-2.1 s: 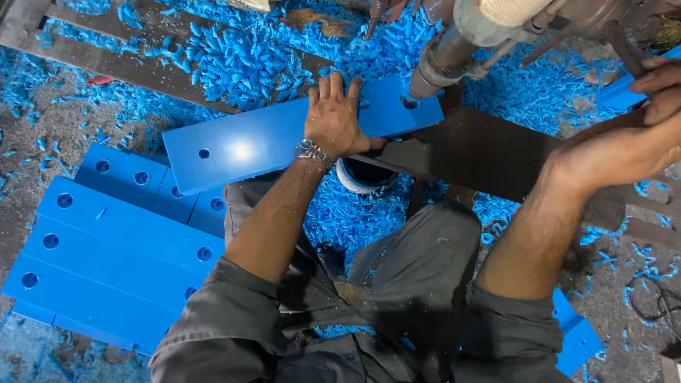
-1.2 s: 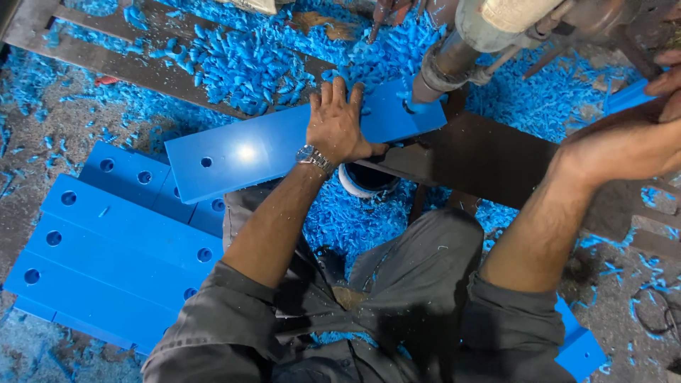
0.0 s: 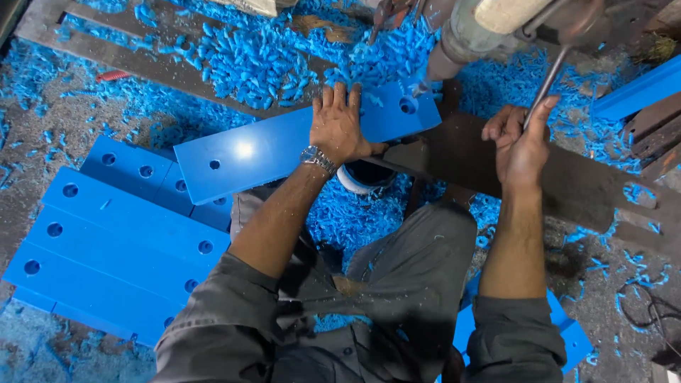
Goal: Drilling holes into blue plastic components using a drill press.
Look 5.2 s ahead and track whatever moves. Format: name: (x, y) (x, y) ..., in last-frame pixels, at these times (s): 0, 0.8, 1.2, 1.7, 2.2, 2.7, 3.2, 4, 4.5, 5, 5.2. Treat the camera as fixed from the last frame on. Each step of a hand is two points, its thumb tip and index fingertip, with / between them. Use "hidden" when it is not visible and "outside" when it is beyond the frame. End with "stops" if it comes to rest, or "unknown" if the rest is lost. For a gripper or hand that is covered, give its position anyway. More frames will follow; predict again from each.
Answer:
long blue plastic plate with two holes: (309, 140) (330, 268) (330, 271) (329, 270) (329, 274) (331, 265) (433, 187) (305, 209) (284, 202) stops
spoked metal drill press feed handle: (549, 80) (548, 136) (496, 121) (496, 121) (496, 121) (496, 121) (496, 121) (496, 121) (496, 121) (553, 94) (573, 85)
left hand: (383, 150)/(353, 84) (397, 294)/(400, 229) (403, 297)/(404, 232) (403, 298)/(407, 233) (412, 331)/(421, 314) (395, 323)/(388, 300) (378, 261)/(297, 209) (275, 272)/(273, 214) (343, 205)/(330, 152) (350, 201)/(336, 149) (351, 201)/(338, 149)
right hand: (560, 104)/(520, 142) (520, 135)/(499, 139) (441, 262)/(449, 250) (446, 249)/(459, 240) (429, 240)/(441, 235) (283, 269)/(300, 237) (390, 256)/(426, 225) (368, 197)/(354, 200) (417, 182)/(418, 174) unknown

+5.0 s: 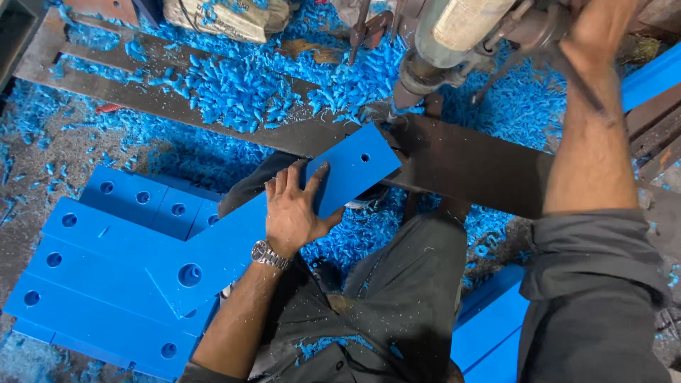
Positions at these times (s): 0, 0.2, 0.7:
long blue plastic plate with two holes: (280, 213) (280, 215) (312, 190)
spoked metal drill press feed handle: (520, 104) (539, 94) (526, 97)
left hand: (340, 213)/(324, 164) (341, 213)/(326, 164) (371, 190)/(358, 137)

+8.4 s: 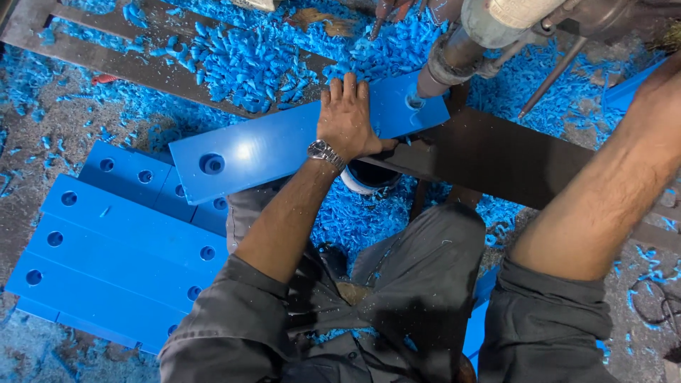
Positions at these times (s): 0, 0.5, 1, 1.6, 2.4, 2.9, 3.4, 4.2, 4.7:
long blue plastic plate with two holes: (311, 135) (309, 134) (308, 137) (307, 130) (308, 134) (302, 120) (306, 120) (304, 127) (300, 127)
spoked metal drill press feed handle: hidden hidden (566, 39) (566, 33) (566, 39) hidden hidden (583, 39) (601, 29)

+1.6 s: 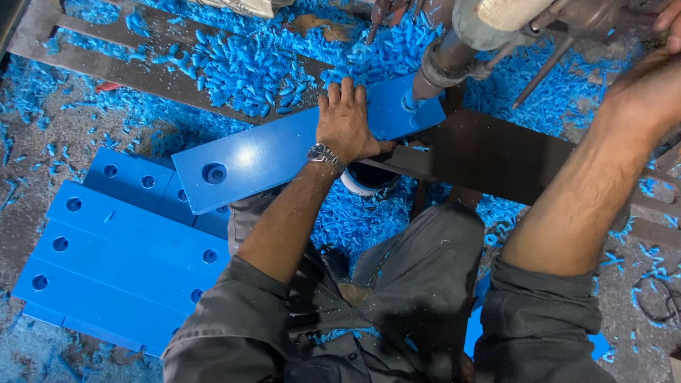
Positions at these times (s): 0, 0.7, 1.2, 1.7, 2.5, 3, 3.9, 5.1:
spoked metal drill press feed handle: (569, 40) (569, 46) hidden hidden (586, 46) (605, 39) (619, 48) (620, 44)

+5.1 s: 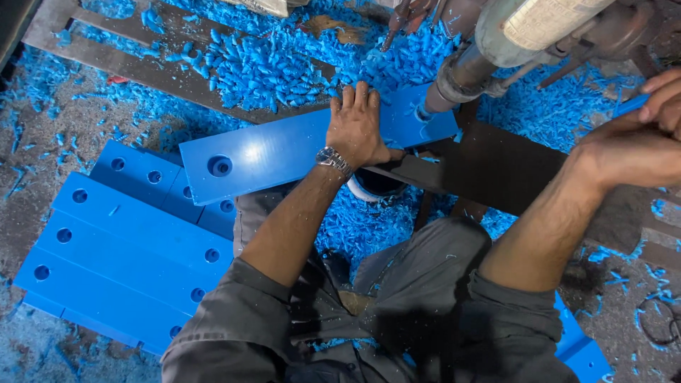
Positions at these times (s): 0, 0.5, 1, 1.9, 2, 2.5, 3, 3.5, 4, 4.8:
long blue plastic plate with two holes: (319, 141) (320, 139) (324, 145) (337, 252) (347, 274) (361, 288) (365, 289) (360, 285) (368, 284) (366, 285)
spoked metal drill press feed handle: (638, 55) (601, 81) (580, 95) (558, 106) (554, 109) hidden hidden hidden hidden hidden
left hand: (399, 158)/(371, 96) (399, 156)/(371, 94) (399, 161)/(371, 98) (410, 283)/(399, 216) (419, 308)/(409, 243) (447, 273)/(429, 242) (430, 276)/(419, 250) (431, 279)/(410, 257) (439, 282)/(413, 264) (438, 281)/(412, 260)

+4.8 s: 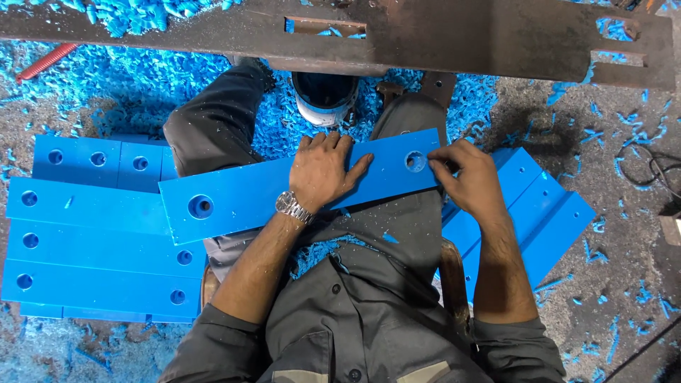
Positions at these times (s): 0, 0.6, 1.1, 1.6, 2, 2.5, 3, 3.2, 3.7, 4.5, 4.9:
long blue plastic plate with two holes: (304, 185) (304, 185) (307, 186) (305, 187) (305, 188) (305, 188) (307, 186) (307, 186) (304, 188) (299, 187) (291, 197)
left hand: (370, 160)/(345, 150) (370, 161)/(343, 152) (371, 162)/(346, 153) (371, 162)/(344, 154) (372, 162)/(346, 153) (373, 163)/(346, 153) (372, 162)/(347, 154) (372, 163)/(346, 153) (370, 163)/(344, 154) (364, 164)/(341, 149) (339, 226)/(351, 160)
right hand: (431, 165)/(433, 155) (424, 167)/(433, 161) (428, 144)/(430, 136) (424, 163)/(430, 156) (422, 149)/(424, 143) (421, 162)/(412, 144) (433, 176)/(425, 170) (490, 103)/(492, 98) (414, 168)/(414, 154) (418, 154)/(422, 150) (378, 180)/(381, 147)

